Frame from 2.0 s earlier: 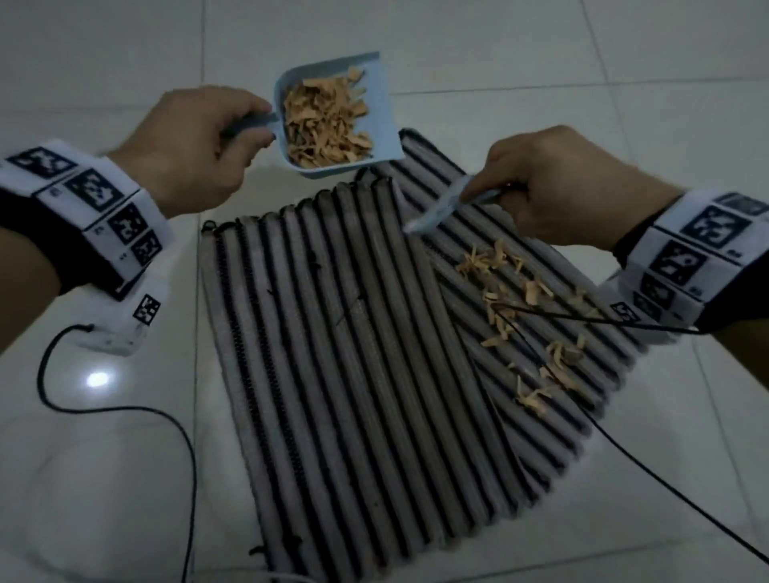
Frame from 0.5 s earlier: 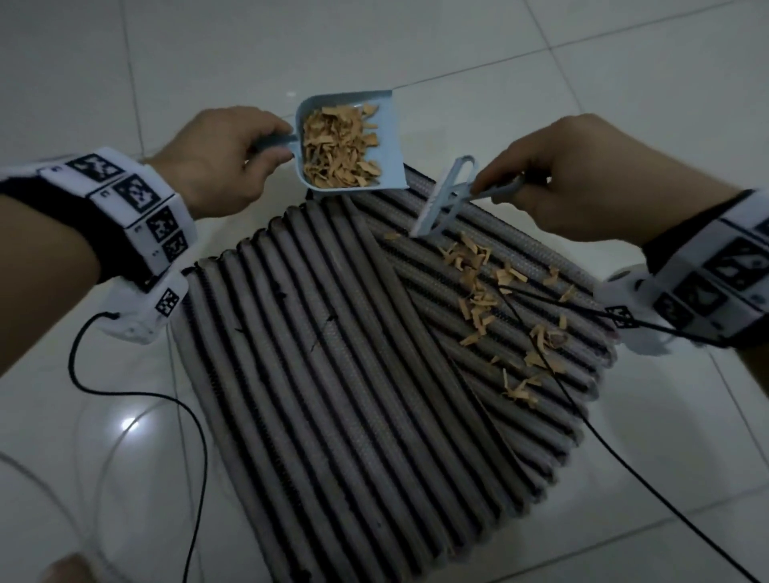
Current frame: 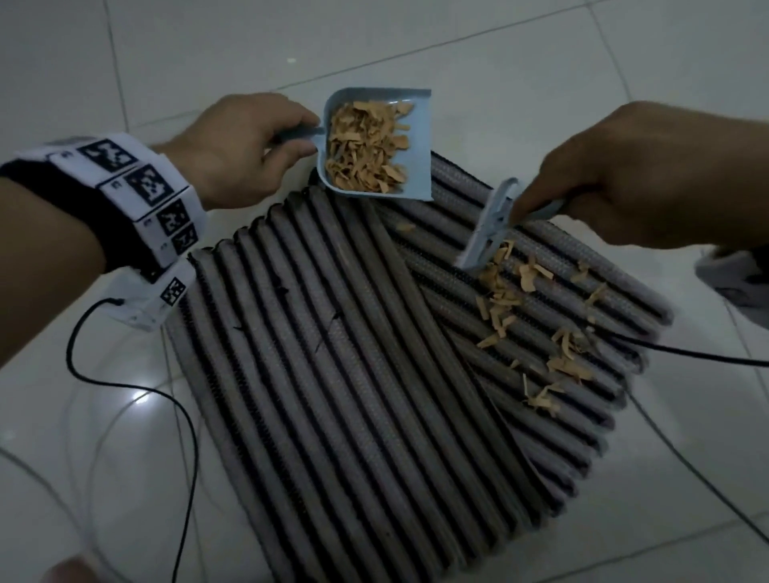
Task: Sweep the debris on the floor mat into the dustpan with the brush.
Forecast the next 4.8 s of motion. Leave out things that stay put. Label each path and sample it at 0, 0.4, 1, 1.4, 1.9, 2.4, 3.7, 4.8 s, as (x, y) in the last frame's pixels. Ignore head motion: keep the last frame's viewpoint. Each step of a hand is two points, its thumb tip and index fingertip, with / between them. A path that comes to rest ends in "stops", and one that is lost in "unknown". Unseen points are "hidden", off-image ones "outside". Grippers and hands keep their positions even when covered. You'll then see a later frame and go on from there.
small light blue dustpan: (375, 143) (372, 141) (357, 108) (345, 133) (395, 176) (414, 186) (407, 196) (405, 191)
small light blue hand brush: (497, 221) (522, 200) (465, 221) (445, 213) (590, 223) (511, 247) (451, 222) (505, 181)
left hand: (311, 141)/(309, 128) (308, 118)/(312, 100) (288, 99)/(291, 86) (281, 119)/(286, 103) (351, 132)/(363, 123) (368, 142)/(390, 133) (350, 160)/(384, 142) (348, 158)/(380, 139)
right hand: (554, 198)/(502, 208) (565, 154)/(545, 161) (507, 176)/(494, 195) (493, 159)/(485, 181) (633, 158)/(638, 184) (489, 196)/(520, 214) (436, 159)/(475, 177) (524, 80)/(551, 115)

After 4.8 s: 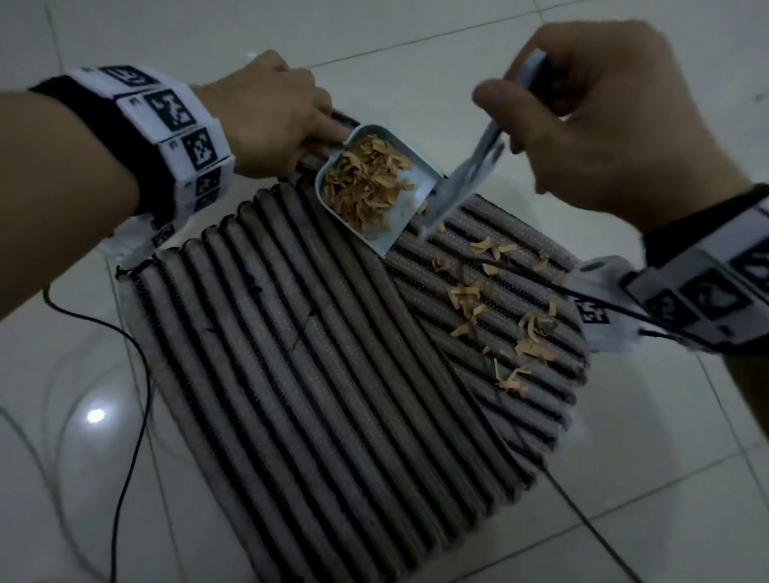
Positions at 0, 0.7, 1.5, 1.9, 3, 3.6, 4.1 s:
small light blue dustpan: (375, 187) (374, 189) (370, 187) (334, 170) (347, 197) (347, 195) (346, 171)
small light blue hand brush: (471, 175) (439, 190) (438, 141) (470, 118) (463, 167) (445, 173) (440, 194)
tan wood chip debris: (497, 308) (498, 313) (496, 313) (494, 310) (483, 313) stops
left hand: (317, 155)/(348, 136) (326, 160)/(346, 141) (326, 156)/(336, 138) (280, 141)/(290, 123) (303, 174)/(310, 160) (296, 178)/(303, 162) (289, 140)/(302, 126)
right hand: (485, 81)/(510, 114) (449, 119)/(473, 144) (463, 58)/(480, 91) (500, 53)/(498, 65) (486, 87)/(485, 112) (455, 90)/(461, 116) (417, 153)/(452, 164)

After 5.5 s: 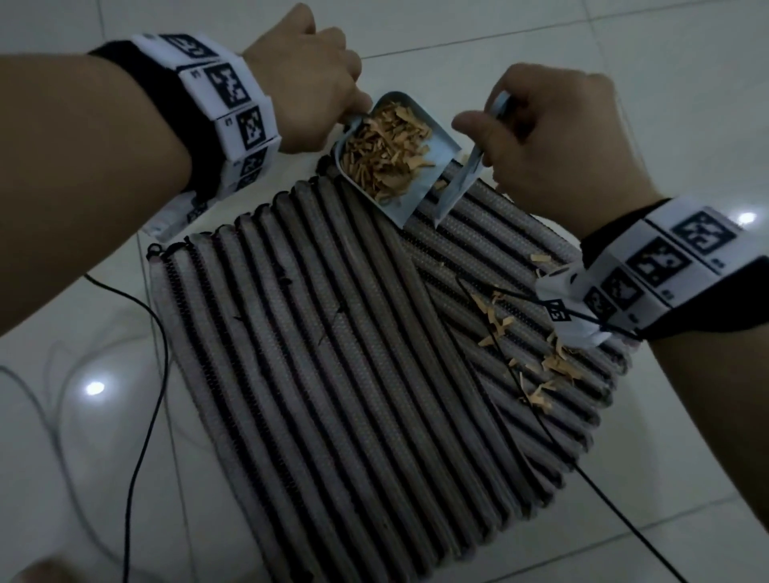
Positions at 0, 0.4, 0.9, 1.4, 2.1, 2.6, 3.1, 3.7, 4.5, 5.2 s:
small light blue dustpan: (394, 156) (380, 153) (378, 158) (393, 186) (464, 225) (460, 235) (451, 236) (461, 242) (466, 248) (467, 249)
small light blue hand brush: (463, 178) (434, 168) (479, 166) (524, 265) (581, 330) (524, 270) (503, 268) (529, 277) (650, 277) (619, 315)
tan wood chip debris: (524, 339) (524, 342) (531, 350) (531, 350) (543, 352) (572, 378) (570, 378) (574, 383) (567, 372) (554, 375)
left hand: (325, 115)/(359, 98) (308, 114)/(338, 103) (310, 118)/(337, 104) (333, 148)/(353, 135) (415, 184)/(456, 160) (410, 188)/(442, 175) (413, 196)/(443, 182) (421, 197)/(444, 191) (432, 220)/(434, 203) (431, 222)/(432, 205)
right hand: (463, 102)/(499, 129) (427, 89)/(462, 117) (512, 71)/(521, 104) (569, 228)/(567, 231) (598, 280)/(613, 297) (555, 215)/(571, 237) (510, 213)/(532, 229) (566, 217)/(577, 236) (722, 209)/(702, 224) (650, 257)/(643, 271)

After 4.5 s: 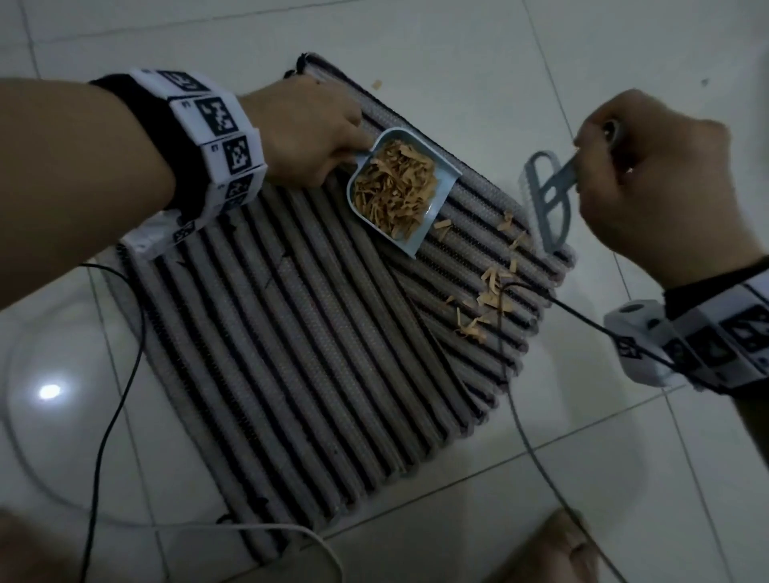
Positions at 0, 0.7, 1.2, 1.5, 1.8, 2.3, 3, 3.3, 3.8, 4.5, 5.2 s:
small light blue dustpan: (400, 189) (402, 192) (402, 192) (398, 188) (399, 190) (391, 178) (390, 190) (398, 192) (398, 195) (398, 195) (381, 170)
small light blue hand brush: (550, 197) (529, 236) (527, 240) (491, 308) (476, 244) (462, 247) (451, 182) (530, 278) (492, 229) (493, 269) (468, 220)
tan wood chip debris: (488, 291) (477, 294) (465, 294) (448, 273) (439, 241) (436, 233) (390, 184) (395, 189) (395, 192) (395, 193) (377, 168)
left hand: (363, 158)/(369, 147) (364, 162)/(369, 150) (364, 163)/(370, 151) (352, 152)/(372, 142) (357, 152)/(370, 142) (347, 135)/(370, 123) (353, 144)/(382, 129) (359, 149)/(379, 138) (358, 154)/(373, 144) (353, 153)/(369, 143) (318, 130)/(348, 125)
right hand: (599, 127)/(588, 145) (549, 179)/(547, 195) (530, 167)/(556, 199) (468, 256)/(528, 273) (482, 174)/(521, 210) (466, 167)/(510, 205) (472, 87)/(499, 126) (516, 212)/(550, 232) (502, 176)/(527, 195) (509, 221)/(536, 235) (497, 194)/(495, 194)

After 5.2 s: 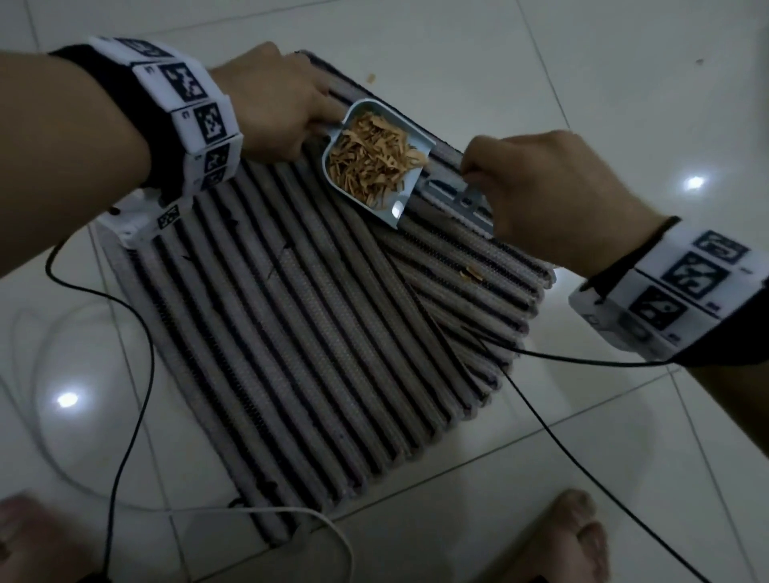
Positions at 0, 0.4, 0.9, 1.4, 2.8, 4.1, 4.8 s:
small light blue dustpan: (376, 160) (370, 163) (394, 188) (400, 188) (401, 194) (414, 168) (398, 127)
small light blue hand brush: (461, 202) (476, 195) (529, 245) (441, 200) (439, 197) (506, 120) (462, 68)
tan wood chip debris: (373, 157) (365, 160) (390, 186) (396, 185) (394, 190) (407, 166) (392, 127)
left hand: (313, 123)/(342, 117) (320, 119)/(342, 110) (347, 146)/(364, 135) (345, 152)/(376, 141) (358, 161)/(371, 148) (364, 162)/(371, 153) (334, 126)/(348, 116)
right hand: (488, 174)/(487, 175) (493, 177)/(497, 177) (522, 205)/(555, 216) (433, 149)/(466, 170) (421, 146)/(453, 154) (509, 48)/(523, 68) unknown

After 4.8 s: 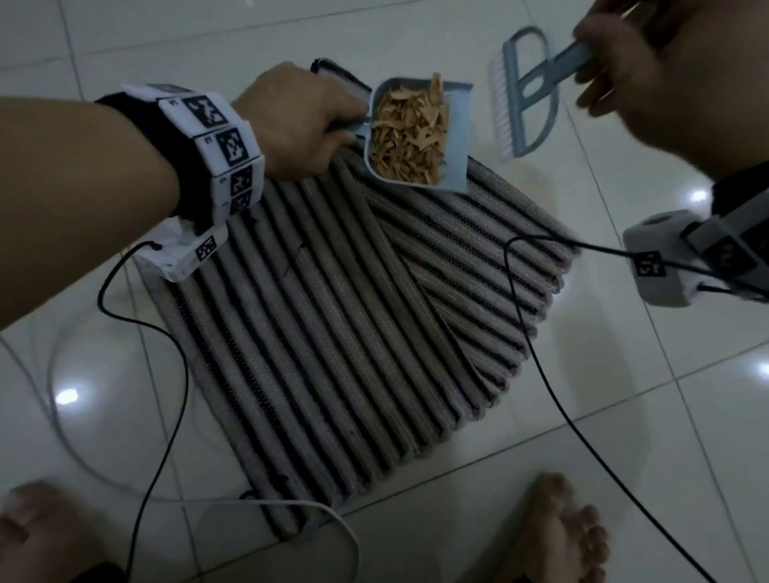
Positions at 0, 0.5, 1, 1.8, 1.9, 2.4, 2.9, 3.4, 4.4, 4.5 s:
small light blue dustpan: (416, 133) (312, 86) (307, 83) (445, 95) (471, 105) (513, 128) (512, 132) (508, 133) (499, 133) (499, 134)
small light blue hand brush: (479, 79) (459, 56) (436, 66) (641, 122) (657, 113) (618, 154) (607, 116) (573, 138) (568, 114) (585, 108)
tan wood chip debris: (410, 133) (305, 88) (299, 85) (439, 95) (466, 103) (509, 124) (511, 126) (505, 128) (496, 130) (496, 131)
left hand: (355, 131)/(368, 122) (252, 98)/(251, 82) (250, 99)/(244, 89) (392, 82)/(397, 68) (422, 84)/(425, 75) (480, 82)/(493, 80) (469, 87)/(500, 80) (461, 93)/(482, 88) (458, 108)/(465, 99) (458, 108)/(463, 99)

